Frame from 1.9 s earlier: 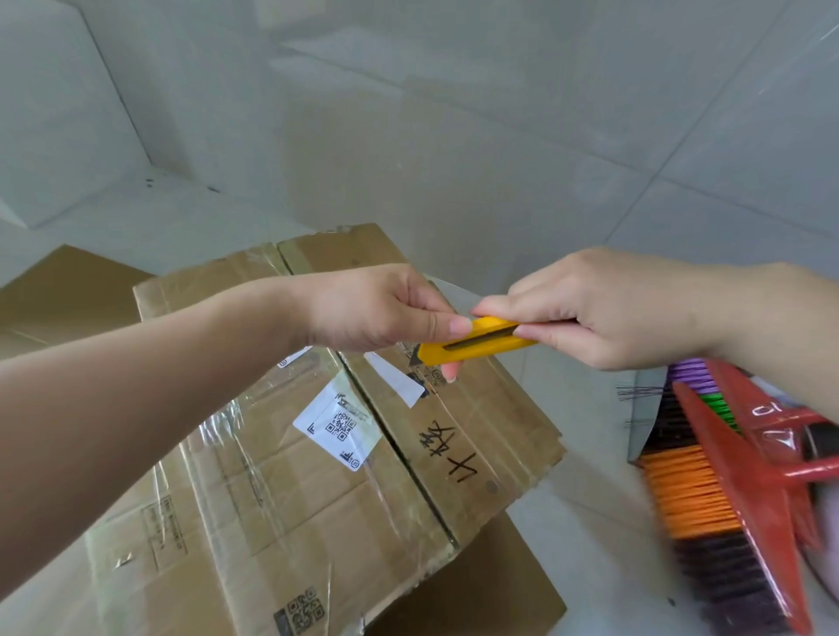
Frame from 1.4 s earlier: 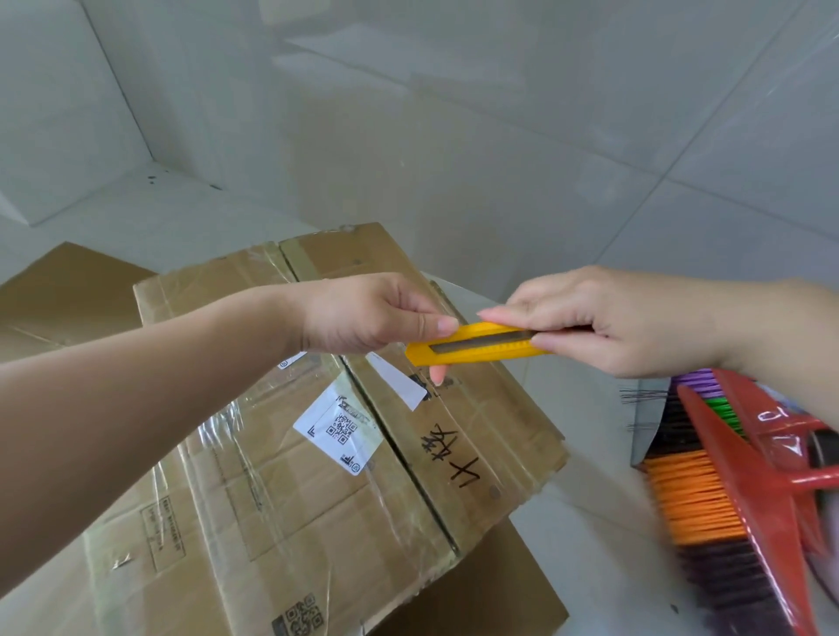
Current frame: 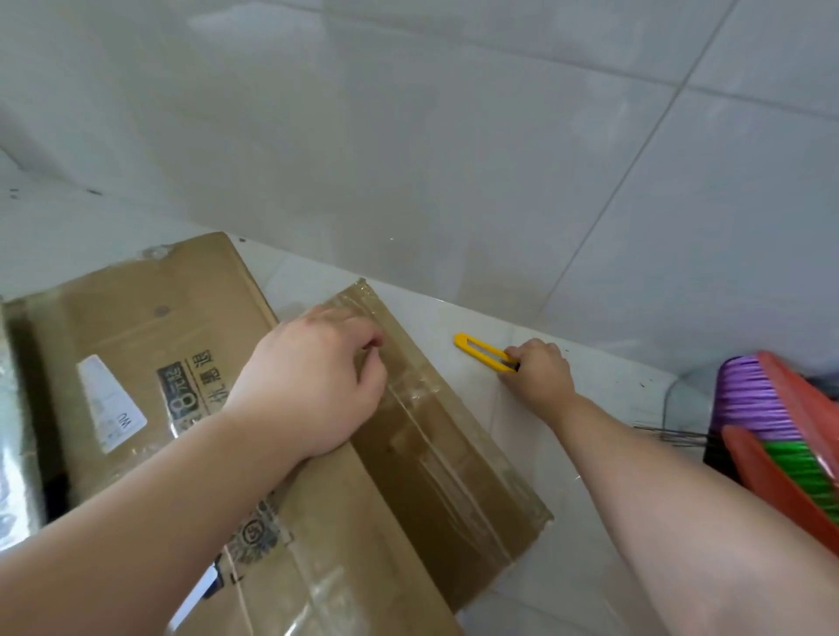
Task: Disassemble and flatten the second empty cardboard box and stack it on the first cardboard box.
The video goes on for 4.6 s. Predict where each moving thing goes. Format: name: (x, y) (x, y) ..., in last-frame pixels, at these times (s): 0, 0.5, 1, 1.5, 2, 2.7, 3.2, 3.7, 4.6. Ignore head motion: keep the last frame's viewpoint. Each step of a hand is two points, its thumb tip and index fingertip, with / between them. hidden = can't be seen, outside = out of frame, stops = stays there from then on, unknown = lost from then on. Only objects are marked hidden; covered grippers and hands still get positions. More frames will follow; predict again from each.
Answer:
yellow utility knife: (497, 358) (468, 393) stops
SF Express cardboard box: (203, 452) (109, 539) (64, 617) outside outside outside outside outside outside
left hand: (374, 344)/(382, 338) (279, 371)/(276, 374) outside outside outside outside outside outside outside
right hand: (509, 371)/(509, 373) (404, 299)/(409, 286) (72, 399)/(78, 387) outside (26, 582)/(39, 614) (50, 325)/(64, 289) outside/(87, 365) outside outside

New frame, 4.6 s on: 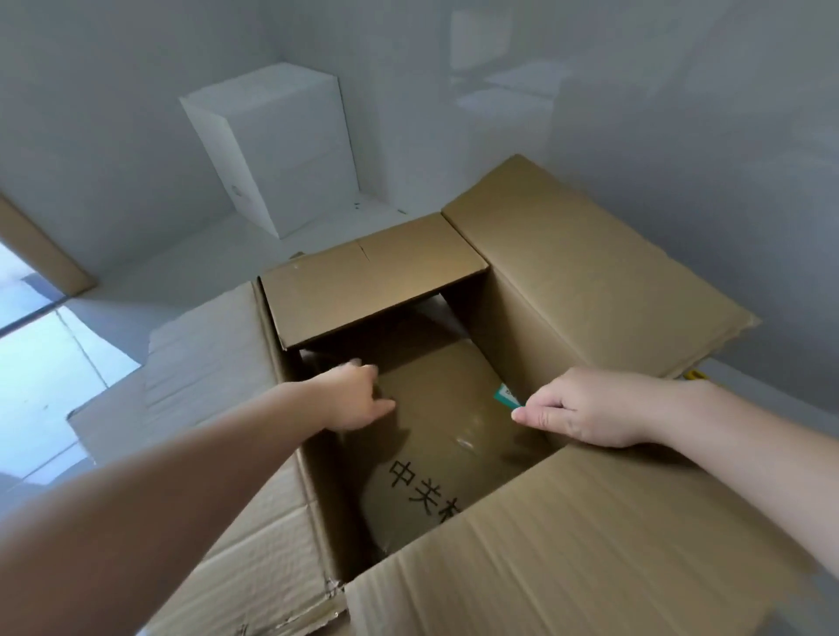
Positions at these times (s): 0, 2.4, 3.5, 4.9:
SF Express cardboard box: (446, 420) (446, 382) (457, 331) (462, 343)
left hand: (396, 398)/(376, 366) (347, 558)/(382, 522) (448, 318)/(431, 247) (353, 402)/(390, 322)
right hand: (508, 413)/(557, 439) (646, 270)/(668, 255) (666, 271)/(668, 287) (570, 262)/(610, 251)

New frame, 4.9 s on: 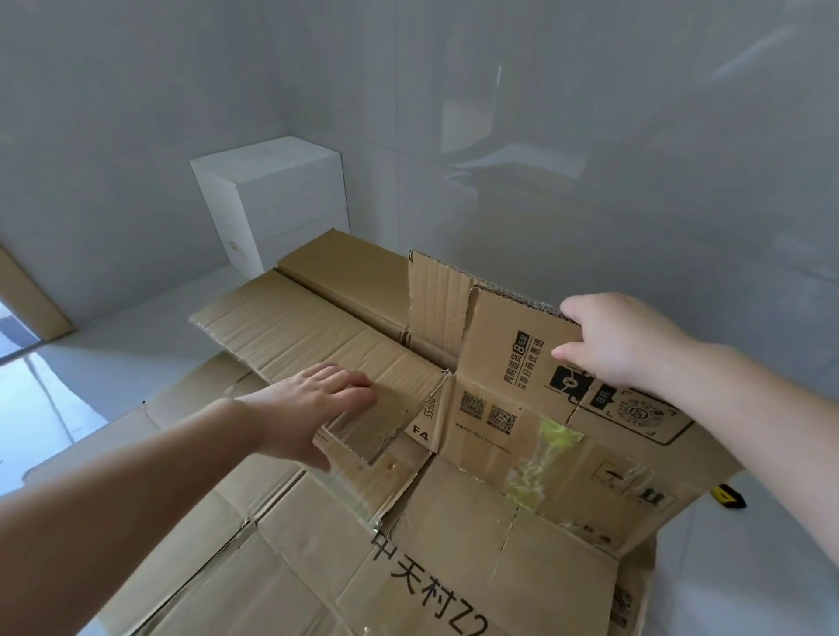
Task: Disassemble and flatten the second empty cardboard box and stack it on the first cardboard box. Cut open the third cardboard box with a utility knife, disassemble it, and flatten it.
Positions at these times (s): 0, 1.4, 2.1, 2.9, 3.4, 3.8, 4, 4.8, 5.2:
SF Express cardboard box: (452, 413) (446, 420) (466, 297) (446, 357) (354, 439) (377, 513) (358, 545) (355, 526) (350, 521)
left hand: (343, 469)/(382, 388) (407, 331)/(391, 316) (413, 243)/(389, 182) (389, 290)/(403, 270) (250, 409)/(283, 402) (166, 519)/(211, 495) (155, 595)/(197, 563) (228, 577)/(163, 571) (215, 576)/(153, 568)
right hand: (552, 343)/(587, 336) (468, 366)/(531, 352) (490, 267)/(558, 252) (519, 361)/(541, 359) (355, 504)/(368, 505) outside/(268, 578) outside (433, 468)/(454, 424) (445, 468)/(470, 412)

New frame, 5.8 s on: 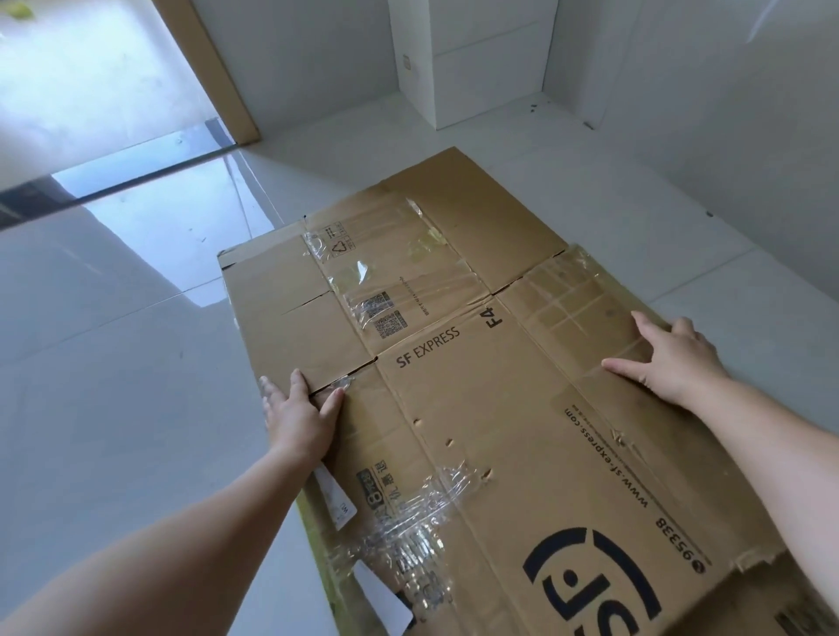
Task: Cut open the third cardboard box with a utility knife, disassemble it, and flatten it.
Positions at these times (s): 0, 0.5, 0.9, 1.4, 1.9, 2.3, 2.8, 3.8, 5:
SF Express cardboard box: (465, 380) (460, 377) (470, 380) (467, 368) (451, 355) (442, 361) (437, 371) (441, 371) outside
flattened cardboard box with Chinese lettering and yellowish tape: (767, 603) (767, 603) (767, 603) (767, 603) (767, 603) (767, 603) (767, 603) (359, 512) (589, 189)
left hand: (339, 386)/(298, 369) (340, 382)/(298, 360) (448, 355)/(409, 321) (443, 353)/(407, 314) (449, 365)/(439, 320) (446, 368)/(441, 321) (252, 416)/(323, 384) (279, 391)/(335, 371) outside
right hand: (602, 360)/(638, 311) (524, 374)/(546, 324) (475, 455)/(506, 399) (536, 359)/(570, 314) (477, 461)/(529, 453) (363, 560)/(440, 561) outside/(383, 565) outside/(416, 517) unknown

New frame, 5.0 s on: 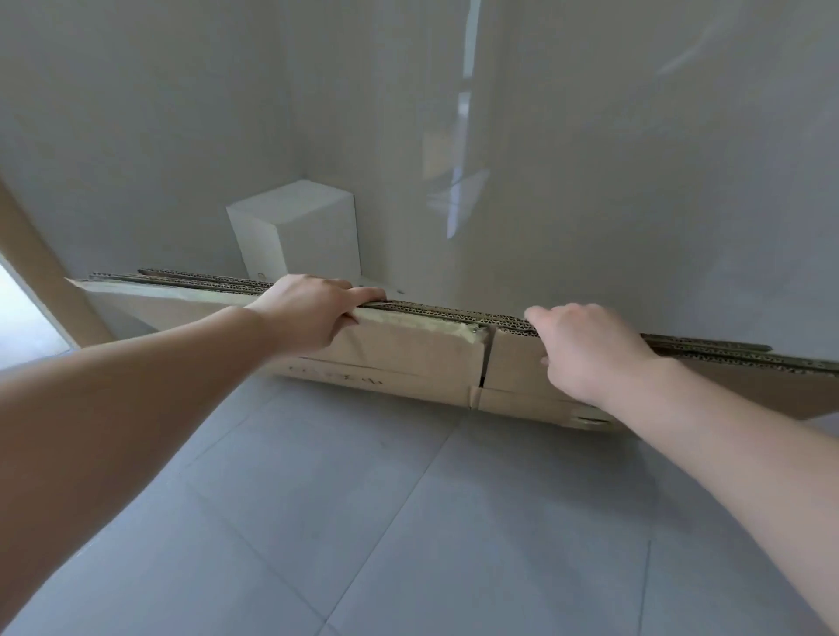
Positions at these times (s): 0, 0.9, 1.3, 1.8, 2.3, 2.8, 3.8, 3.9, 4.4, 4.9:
flattened cardboard box with Chinese lettering and yellowish tape: (439, 361) outside hidden hidden hidden hidden hidden hidden hidden hidden

